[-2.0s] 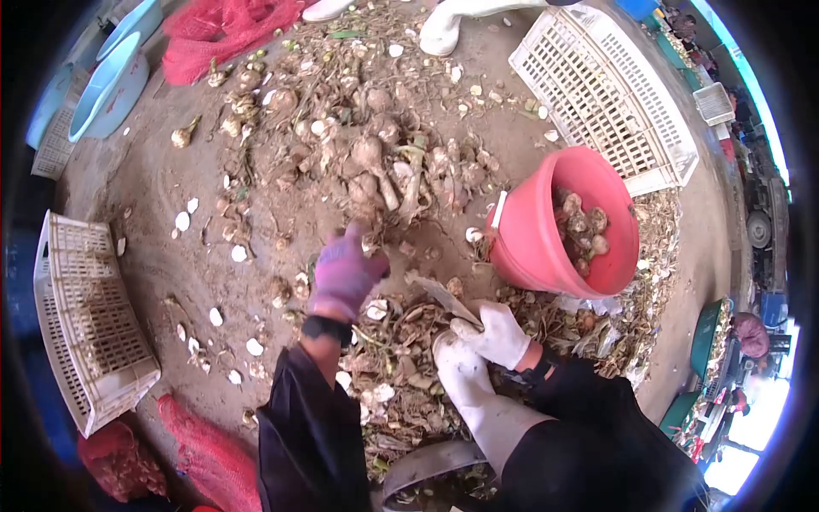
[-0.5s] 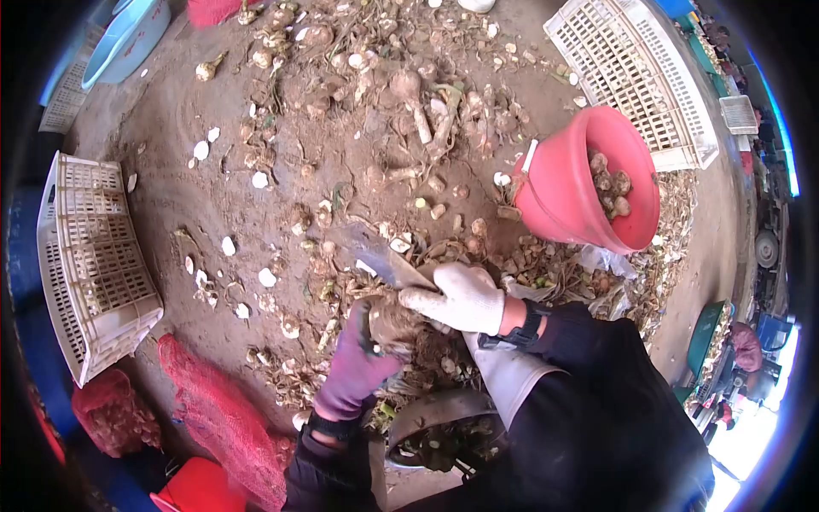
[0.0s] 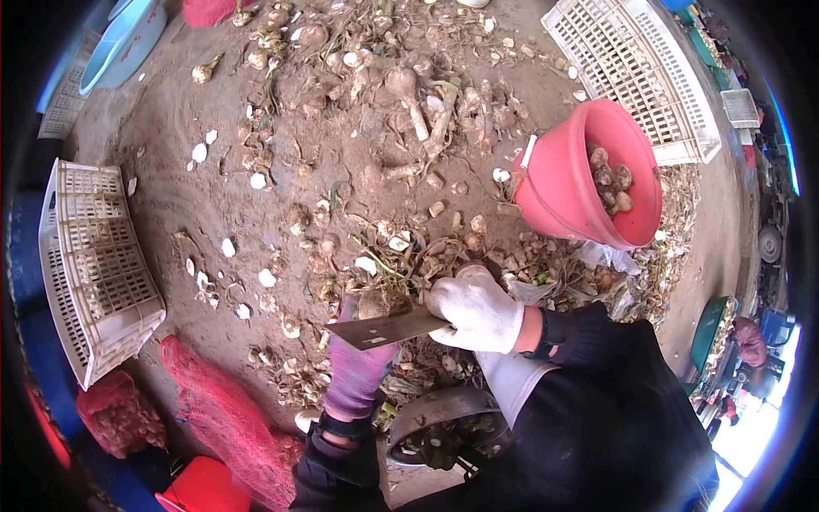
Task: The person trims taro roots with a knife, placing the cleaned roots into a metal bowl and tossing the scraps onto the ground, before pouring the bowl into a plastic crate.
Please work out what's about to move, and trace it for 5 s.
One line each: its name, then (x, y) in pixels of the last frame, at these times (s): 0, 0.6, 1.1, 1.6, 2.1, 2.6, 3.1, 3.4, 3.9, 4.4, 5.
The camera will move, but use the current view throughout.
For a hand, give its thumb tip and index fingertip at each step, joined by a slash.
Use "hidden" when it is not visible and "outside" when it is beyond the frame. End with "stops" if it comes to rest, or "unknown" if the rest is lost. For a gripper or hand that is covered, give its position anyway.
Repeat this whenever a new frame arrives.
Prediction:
cleaver knife: (390, 329) (456, 236) (462, 221) (431, 241) (375, 325) (376, 352) (422, 305) (393, 352) (480, 474) (401, 399) (394, 288)
metal bowl: (445, 430) (445, 430) (445, 430) (445, 430) (445, 430) (445, 430) (445, 430) (445, 430) (451, 432) (219, 469) hidden
muddy bulb with stalk: (377, 306) (444, 449) hidden hidden hidden hidden hidden hidden hidden hidden hidden
muddy bulb with stalk: (381, 174) (381, 174) (392, 183) (386, 281) (356, 340) (356, 347) (387, 456) hidden hidden hidden hidden
left hand: (401, 334)/(371, 302) (454, 448)/(459, 395) (394, 200)/(384, 175) (400, 305)/(387, 259) (365, 350)/(352, 316) (387, 366)/(357, 333) (417, 464)/(384, 424) (404, 481)/(375, 451) (403, 438)/(396, 422) (220, 482)/(220, 471) unknown
right hand: (433, 326)/(439, 309) (464, 255)/(484, 255) (475, 243)/(491, 243) (442, 270)/(451, 263) (407, 344)/(426, 326) (422, 352)/(429, 331) (427, 323)/(447, 300) (442, 384)/(463, 341) (534, 482)/(563, 451) (470, 421)/(500, 375) (405, 312)/(427, 286)

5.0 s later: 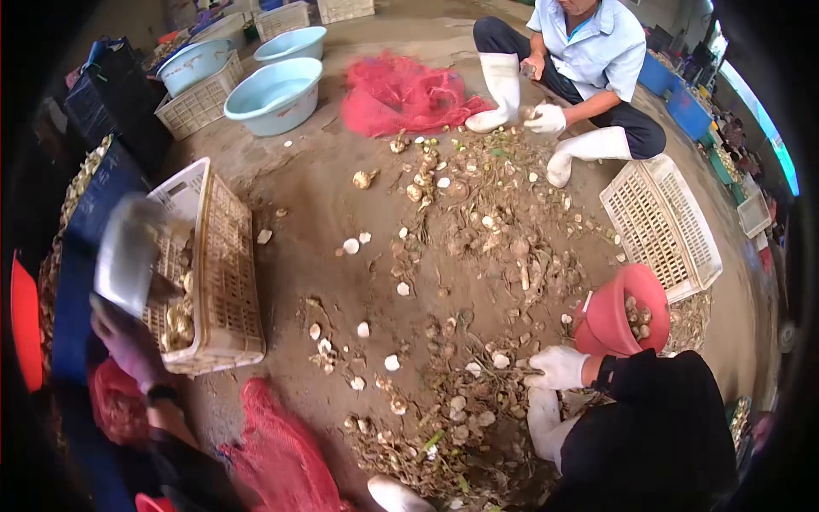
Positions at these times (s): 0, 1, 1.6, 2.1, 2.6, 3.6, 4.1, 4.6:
cleaver knife: (518, 371) (519, 383) (515, 403) stops
metal bowl: (131, 256) (135, 244) (390, 439) (397, 444) (393, 452) (421, 468) (442, 468) (442, 468)
muddy bulb with stalk: (521, 252) (521, 252) (521, 252) (521, 252) (447, 266) hidden hidden hidden
muddy bulb with stalk: hidden hidden hidden hidden hidden (422, 280) (422, 280) (393, 272)
left hand: (122, 313)/(97, 297) (125, 369)/(119, 351) (366, 485)/(360, 487) (369, 478)/(372, 486) (371, 483)/(371, 484) (376, 482)/(378, 481) (371, 463)/(366, 453) (410, 299)/(404, 272)
right hand: (528, 382)/(536, 372) (532, 394)/(539, 386) (553, 318)/(562, 313) (546, 255)/(559, 254) (477, 301)/(478, 289) (381, 326)/(385, 306) (450, 368)/(449, 354) (529, 398)/(537, 388)

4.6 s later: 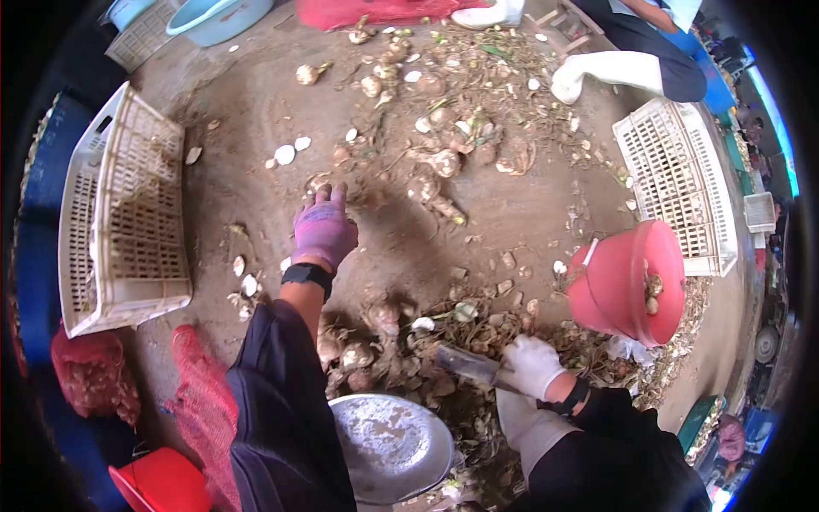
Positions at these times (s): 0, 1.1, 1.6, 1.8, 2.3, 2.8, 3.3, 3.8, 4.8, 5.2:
cleaver knife: (476, 369) (457, 386) (362, 422) (361, 423) (445, 337) (378, 436) (432, 331) (425, 347) (412, 366) (382, 398)
muddy bulb with stalk: (330, 187) (346, 379) (355, 391) (356, 394) (380, 436) (349, 379) (395, 453) (382, 449) stops
muddy bulb with stalk: hidden hidden hidden hidden hidden hidden (260, 411) (264, 389) (337, 387) (342, 404)
left hand: (345, 225)/(340, 188) (350, 429)/(341, 387) (361, 432)/(340, 398) (359, 434)/(339, 401) (372, 467)/(355, 424) (309, 412)/(316, 398) (370, 466)/(366, 436) (277, 385)/(263, 376) (354, 396)/(349, 370) (364, 420)/(335, 375)
right hand: (501, 375)/(512, 361) (455, 419)/(466, 394) (403, 438)/(412, 414) (401, 438)/(408, 414) (435, 363)/(449, 345) (405, 451)/(418, 434) (433, 367)/(458, 353) (433, 385)/(451, 363) (426, 398)/(447, 381) (420, 410)/(426, 389)

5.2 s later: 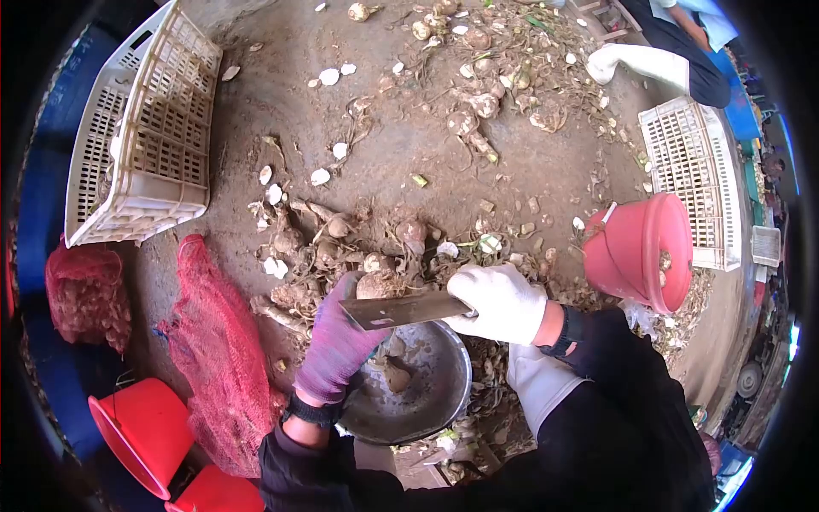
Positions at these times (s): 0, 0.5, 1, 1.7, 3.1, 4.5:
cleaver knife: (407, 308) (479, 247) (398, 346) (484, 263) (456, 246) (482, 232)
muddy bulb with stalk: (380, 287) (423, 379) (348, 274) hidden hidden hidden
muddy bulb with stalk: hidden hidden hidden (321, 235) (405, 285) hidden
left hand: (393, 320)/(367, 269) (418, 389)/(406, 326) (312, 286)/(323, 271) (334, 273)/(337, 252) (418, 311)/(405, 273) (432, 277)/(412, 244)
right hand: (450, 318)/(459, 294) (469, 264)/(487, 259) (438, 353)/(452, 336) (480, 280)/(499, 273) (459, 280)/(472, 266) (489, 259)/(512, 258)

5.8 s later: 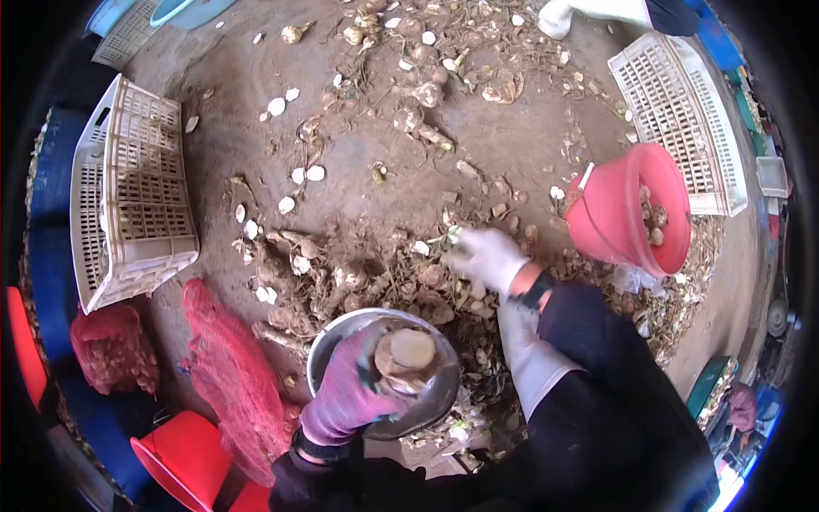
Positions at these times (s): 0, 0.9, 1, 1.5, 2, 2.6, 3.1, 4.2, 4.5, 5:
cleaver knife: (450, 250) (454, 254) (440, 234) (400, 269) (388, 269) (371, 328) (384, 339) (428, 277) (414, 260) (396, 291)
muddy bulb with stalk: (407, 357) (404, 376) hidden hidden hidden hidden hidden hidden hidden hidden
muddy bulb with stalk: (349, 275) (349, 275) (349, 275) (349, 275) (356, 280) (367, 307) (366, 320) (411, 382) (439, 383) hidden
muddy bulb with stalk: hidden hidden hidden (346, 305) (346, 305) (346, 305) (346, 305) (346, 305) (346, 299) (382, 308)
left hand: (409, 368)/(396, 317) (401, 395)/(395, 333) (376, 361)/(358, 315) (357, 376)/(350, 360) (345, 302)/(338, 272) (382, 334)/(362, 302) (371, 350)/(383, 334) (399, 416)/(417, 360) (373, 333)/(362, 303) (386, 328)/(383, 297)
right hand: (449, 266)/(465, 258) (451, 269)/(466, 263) (450, 266)/(467, 259) (421, 296)/(444, 284) (413, 297)/(439, 284) (412, 330)/(423, 313) (412, 330)/(417, 308) (430, 299)/(449, 287) (429, 285)/(453, 277) (425, 301)/(440, 288)

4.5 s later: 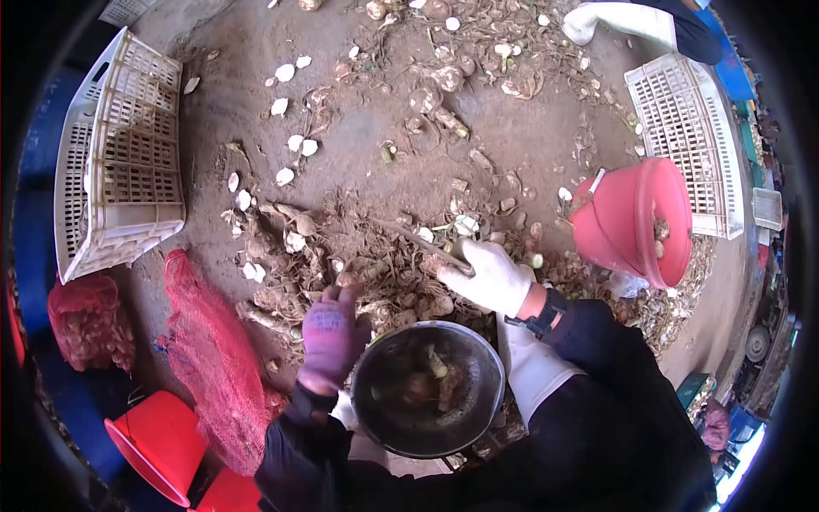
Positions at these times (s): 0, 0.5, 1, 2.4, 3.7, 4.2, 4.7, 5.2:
cleaver knife: (425, 246) (403, 278) (405, 270) (441, 228) (381, 310) (382, 324) (418, 288) (366, 321)
muddy bulb with stalk: (347, 283) (391, 296) (392, 315) (436, 407) hidden hidden hidden hidden
muddy bulb with stalk: hidden hidden hidden hidden (385, 328) (365, 311) (444, 349) hidden
muddy bulb with stalk: hidden hidden hidden hidden hidden (270, 292) (283, 285) (347, 308)
left hand: (371, 321)/(362, 288) (391, 317)/(388, 284) (406, 341)/(389, 278) (438, 408)/(429, 361) (391, 348)/(393, 306) (379, 338)/(364, 295) (289, 293)/(282, 272) (373, 330)/(368, 322)
right hand: (440, 274)/(464, 267) (435, 291)/(451, 278) (422, 302)/(438, 288) (449, 256)/(474, 251) (419, 326)/(440, 307) (420, 332)/(432, 310) (428, 305)/(447, 290) (406, 317)/(425, 300)

